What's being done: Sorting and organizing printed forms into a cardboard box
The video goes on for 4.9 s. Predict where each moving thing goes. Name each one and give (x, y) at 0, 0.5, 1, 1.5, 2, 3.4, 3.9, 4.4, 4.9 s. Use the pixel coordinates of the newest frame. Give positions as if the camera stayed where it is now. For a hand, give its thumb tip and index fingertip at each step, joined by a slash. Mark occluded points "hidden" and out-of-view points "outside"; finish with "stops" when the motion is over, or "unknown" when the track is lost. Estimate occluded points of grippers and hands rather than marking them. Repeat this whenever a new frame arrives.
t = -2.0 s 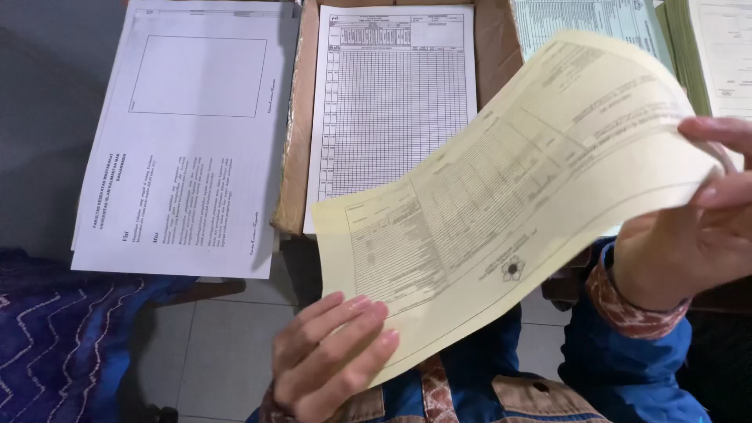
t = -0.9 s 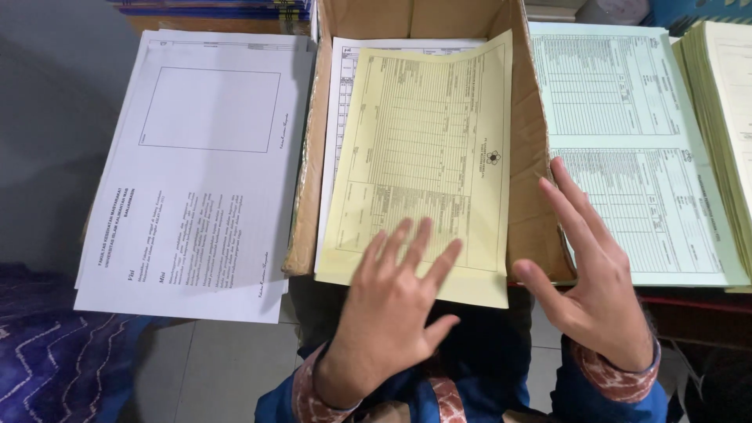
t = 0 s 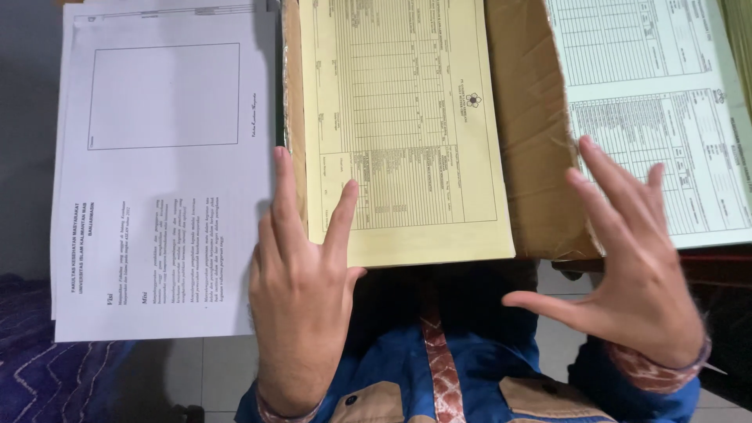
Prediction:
pale green two-part form: (652, 92) (653, 129) (592, 186) (366, 183) hidden hidden hidden hidden hidden
white Visi Misi sheet: (165, 170) (165, 170) (165, 170) (165, 170) (165, 170) outside (323, 298) (239, 180) (245, 179)
left hand: (361, 269)/(347, 175) (367, 269)/(350, 184) (372, 263)/(330, 167) (398, 291)/(352, 218) (382, 274)/(347, 252) unknown
right hand: (509, 303)/(574, 173) (669, 282)/(642, 222) (589, 245)/(612, 218) (379, 273)/(358, 251) (481, 266)/(496, 149) unknown

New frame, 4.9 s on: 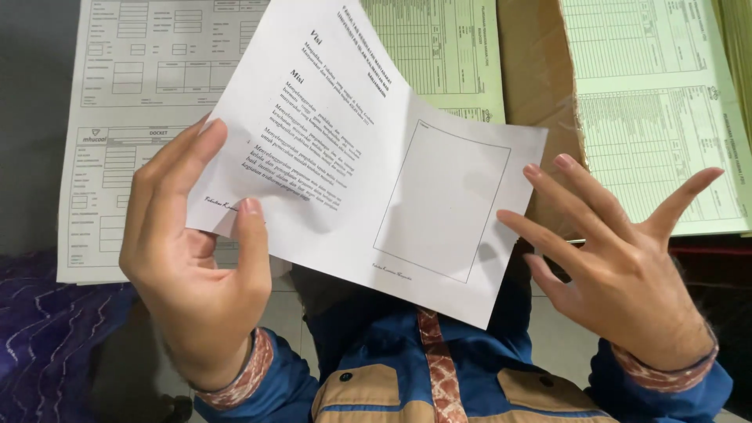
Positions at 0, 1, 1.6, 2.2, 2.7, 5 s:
white Visi Misi sheet: (382, 176) (407, 99) stops
left hand: (237, 192)/(215, 133) (394, 291)/(361, 190) (364, 228)/(353, 135) (368, 239)/(354, 145) (370, 250)/(362, 178) (462, 322)/(442, 295)
right hand: (525, 255)/(493, 217) (411, 286)/(402, 245) (469, 241)/(497, 120) (467, 243)/(479, 143) (612, 241)/(674, 192) unknown

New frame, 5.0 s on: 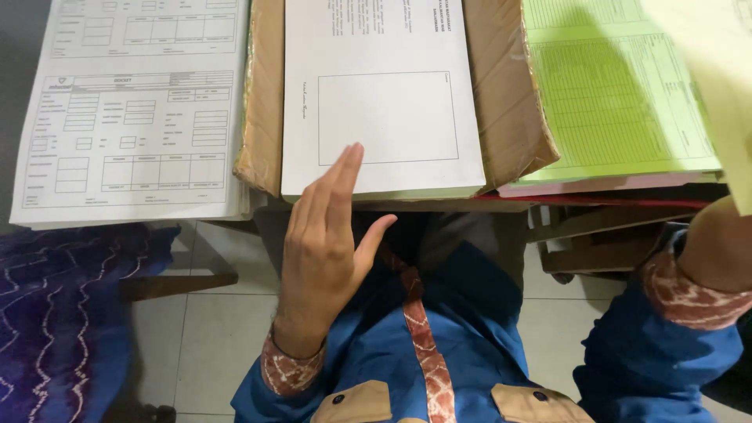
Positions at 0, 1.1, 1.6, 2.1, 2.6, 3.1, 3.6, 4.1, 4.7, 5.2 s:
yellow four-panel form: hidden (435, 235) (475, 280) (372, 170) (356, 108) (362, 64) stops
pale green two-part form: (605, 41) (605, 41) (605, 41) (605, 41) (605, 41) (605, 41) (605, 41) (611, 64) (509, 58) (425, 53)
left hand: (395, 214)/(356, 154) outside outside (403, 388)/(402, 385) (381, 290)/(367, 221) (289, 232)/(244, 147) (305, 214)/(250, 138) (359, 230)/(345, 212) (320, 226)/(300, 207) (296, 231)/(242, 195)

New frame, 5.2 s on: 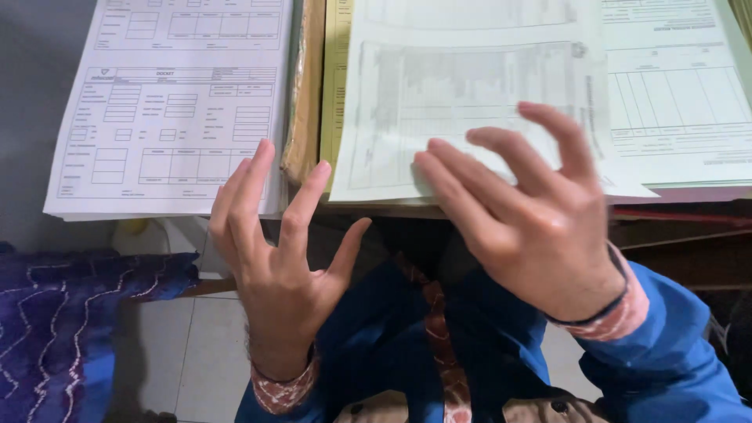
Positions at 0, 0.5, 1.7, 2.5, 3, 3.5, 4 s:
pale green two-part form: (470, 53) (409, 62) (409, 62) (409, 62) hidden hidden hidden
white docket form: (182, 61) (182, 61) (182, 61) (102, 97) (47, 137) (69, 143) (58, 112)
left hand: (371, 212)/(323, 169) (370, 217)/(341, 204) (361, 210)/(317, 151) outside outside outside/(11, 319) (40, 285)/outside
right hand: (418, 159)/(428, 158) (404, 246)/(400, 166) (471, 205)/(517, 115) (385, 195)/(428, 65) (36, 390)/(111, 175) (126, 295)/(143, 205) (130, 261)/(151, 176)

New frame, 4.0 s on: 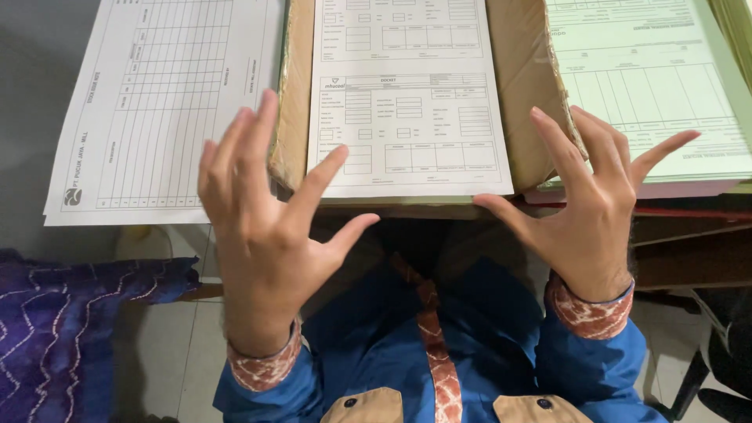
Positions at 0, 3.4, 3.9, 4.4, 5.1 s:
yellow grid table form: hidden outside (641, 233) (449, 186) (305, 215)
left hand: (380, 217)/(339, 151) (357, 186)/(291, 135) (479, 116)/(458, 129) (333, 294)/(313, 327) (420, 305)/(423, 297)
right hand: (471, 192)/(533, 114) outside outside/(650, 320) (698, 142)/(695, 152) (474, 255)/(475, 216)

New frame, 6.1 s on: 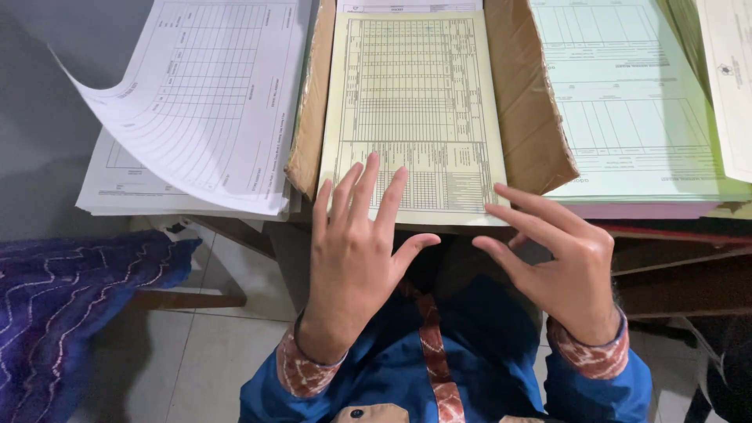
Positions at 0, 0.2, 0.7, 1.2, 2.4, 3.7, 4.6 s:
yellow grid table form: (414, 112) (460, 92) (486, 69) stops
white stock issue note form: (200, 88) (200, 88) (200, 88) (271, 74) (560, 99) (700, 94) (608, 136)
left hand: (437, 236)/(398, 168) (440, 212)/(418, 169) (393, 199)/(396, 177) (300, 202)/(323, 176) (550, 264)/(561, 276) (533, 146)/(534, 152) (540, 186)/(501, 146)
right hand: (479, 234)/(489, 210) (518, 209)/(522, 194) (519, 190)/(520, 181) (533, 169)/(533, 160) (658, 26)/(675, 2) outside (589, 234)/(578, 219)

